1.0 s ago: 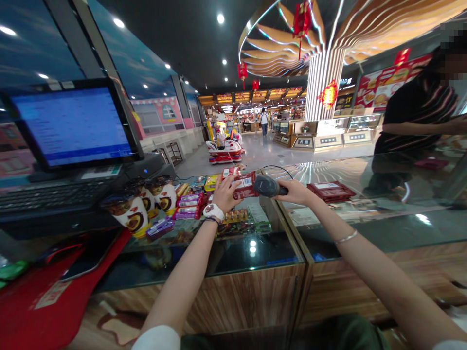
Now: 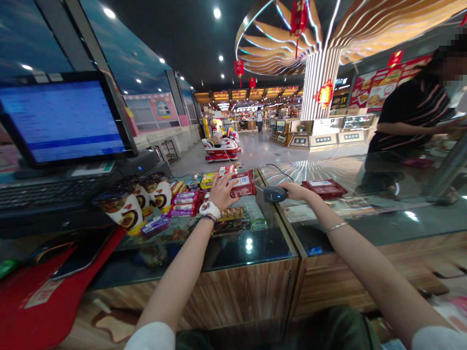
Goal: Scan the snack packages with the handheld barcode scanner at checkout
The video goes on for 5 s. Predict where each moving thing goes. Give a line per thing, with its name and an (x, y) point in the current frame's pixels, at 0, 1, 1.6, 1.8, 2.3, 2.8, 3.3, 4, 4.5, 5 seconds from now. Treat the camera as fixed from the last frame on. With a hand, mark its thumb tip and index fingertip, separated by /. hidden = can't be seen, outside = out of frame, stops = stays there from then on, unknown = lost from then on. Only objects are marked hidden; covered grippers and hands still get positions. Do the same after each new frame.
dark red snack packet: (242, 185) (221, 198) (217, 200) (217, 201) (215, 194) stops
left hand: (238, 197)/(239, 183) (218, 209)/(217, 197) (216, 208)/(218, 199) (214, 209)/(215, 201) (214, 218)/(215, 201) (214, 215)/(213, 199) (221, 210)/(217, 193) (299, 202)/(299, 185) (323, 195)/(322, 181) (317, 194)/(311, 181)
right hand: (285, 196)/(274, 194) (231, 208)/(220, 189) (225, 209)/(221, 203) (225, 208)/(220, 203) (225, 214)/(217, 204) (227, 215)/(219, 200) (233, 210)/(226, 190) (309, 201)/(305, 183) (335, 196)/(336, 182) (328, 196)/(329, 180)

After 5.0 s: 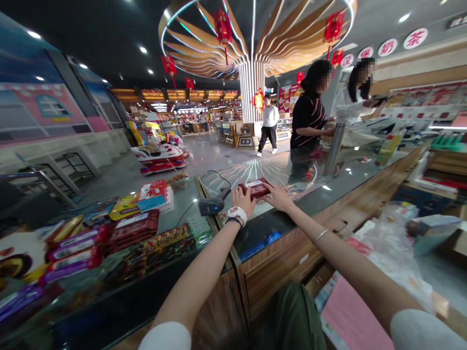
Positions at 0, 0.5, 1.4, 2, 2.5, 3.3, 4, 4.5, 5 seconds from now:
handheld barcode scanner: (212, 205) (212, 205) (212, 205) (212, 205) (212, 205) (212, 205) (219, 208) (221, 202) (224, 178)
dark red snack packet: (255, 188) (256, 189) (223, 186) (183, 196) (189, 204) (189, 205) (184, 205) (183, 203) (180, 202)
left hand: (255, 199)/(249, 187) (253, 197)/(251, 192) (219, 205)/(218, 189) (176, 213)/(173, 191) (188, 221)/(183, 197) (183, 219)/(182, 198) (182, 220)/(180, 200) (181, 218)/(176, 198) (178, 218)/(172, 198)
right hand: (264, 198)/(263, 183) (263, 196)/(263, 189) (229, 192)/(238, 180) (187, 192)/(192, 179) (193, 188)/(197, 187) (199, 183)/(201, 186) (233, 205)/(215, 202) (233, 201)/(216, 198) (223, 189)/(219, 178)

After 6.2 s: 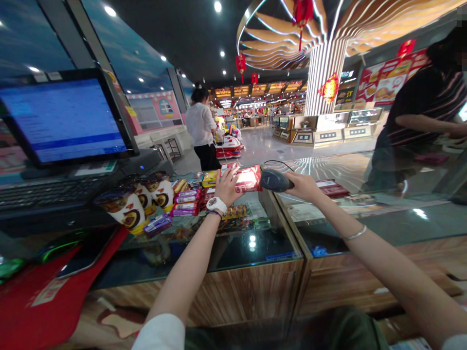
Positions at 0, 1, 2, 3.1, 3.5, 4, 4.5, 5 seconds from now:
handheld barcode scanner: (276, 181) (283, 185) (287, 191) stops
dark red snack packet: (247, 179) (248, 180) (245, 182) (215, 198) (215, 196) (217, 190) stops
left hand: (244, 191)/(242, 175) (244, 191)/(243, 175) (240, 196)/(239, 178) (216, 205)/(217, 194) (217, 216)/(217, 200) (215, 212)/(217, 196) (216, 211)/(216, 195) (224, 208)/(221, 190)
right hand: (280, 188)/(279, 179) (294, 188)/(280, 181) (267, 186)/(260, 168) (225, 204)/(219, 197) (226, 213)/(218, 200) (225, 213)/(220, 197) (224, 213)/(219, 196) (237, 209)/(231, 189)

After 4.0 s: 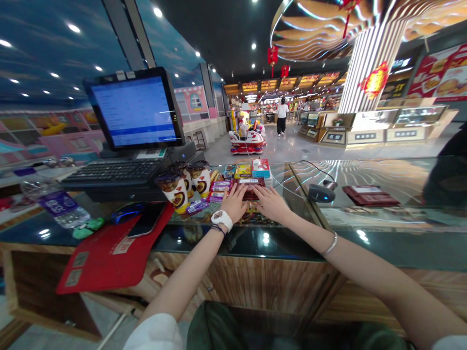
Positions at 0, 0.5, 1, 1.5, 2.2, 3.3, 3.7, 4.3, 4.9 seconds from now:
dark red snack packet: (370, 193) (370, 193) (370, 193) (370, 193) (370, 193) (371, 190) (379, 188) (330, 172) (286, 170)
left hand: (247, 201)/(248, 186) (247, 200)/(248, 185) (256, 199)/(254, 181) (323, 205)/(324, 188) (371, 201)/(369, 185) (360, 199)/(360, 189) (366, 191)/(372, 186) (323, 183)/(325, 172) (286, 183)/(280, 164)
right hand: (256, 203)/(252, 188) (255, 203)/(251, 187) (269, 201)/(264, 181) (332, 205)/(327, 184) (383, 201)/(385, 185) (386, 201)/(379, 195) (395, 196)/(386, 192) (344, 180)/(336, 177) (297, 176)/(291, 177)

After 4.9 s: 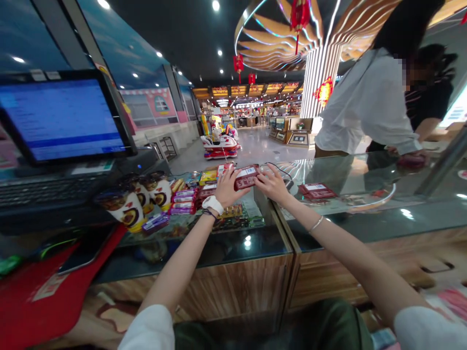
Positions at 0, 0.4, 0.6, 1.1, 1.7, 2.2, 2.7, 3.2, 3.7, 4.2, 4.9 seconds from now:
handheld barcode scanner: (287, 184) (287, 184) (287, 184) hidden hidden (279, 191) (278, 190) (272, 169) (263, 178) (264, 179) (272, 188)
dark red snack packet: (247, 177) (247, 184) (246, 184) (248, 187) (250, 186) (246, 184) (245, 183) (241, 180) stops
left hand: (248, 189)/(241, 171) (248, 201)/(241, 176) (244, 197)/(241, 175) (243, 199)/(245, 183) (244, 198)/(246, 184) (241, 196)/(241, 185) (240, 196)/(240, 184) (236, 192)/(235, 181) stops
right hand: (257, 182)/(253, 183) (257, 188)/(254, 191) (257, 189)/(253, 191) (257, 198)/(251, 173) (256, 196)/(251, 175) (291, 185)/(276, 179) (286, 192)/(272, 186) (274, 180)/(272, 172) (267, 189)/(267, 183) (267, 190)/(266, 182) (279, 192)/(270, 185)

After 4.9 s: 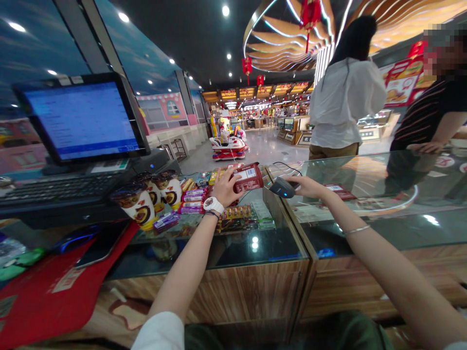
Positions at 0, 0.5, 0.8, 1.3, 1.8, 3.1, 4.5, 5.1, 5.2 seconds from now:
dark red snack packet: (248, 179) (250, 179) (250, 183) (222, 187) (219, 190) (223, 184) stops
left hand: (244, 191)/(242, 180) (245, 193)/(244, 181) (245, 197)/(243, 184) (223, 199)/(219, 187) (219, 196)/(219, 190) (219, 198)/(223, 192) (333, 203)/(331, 191) (336, 201)/(328, 199) (337, 203)/(330, 191)
right hand: (291, 192)/(281, 184) (297, 196)/(283, 192) (280, 187)/(271, 171) (234, 197)/(226, 196) (227, 197)/(224, 196) (231, 206)/(222, 194) (344, 202)/(343, 187) (348, 198)/(346, 198) (345, 197)/(346, 191)

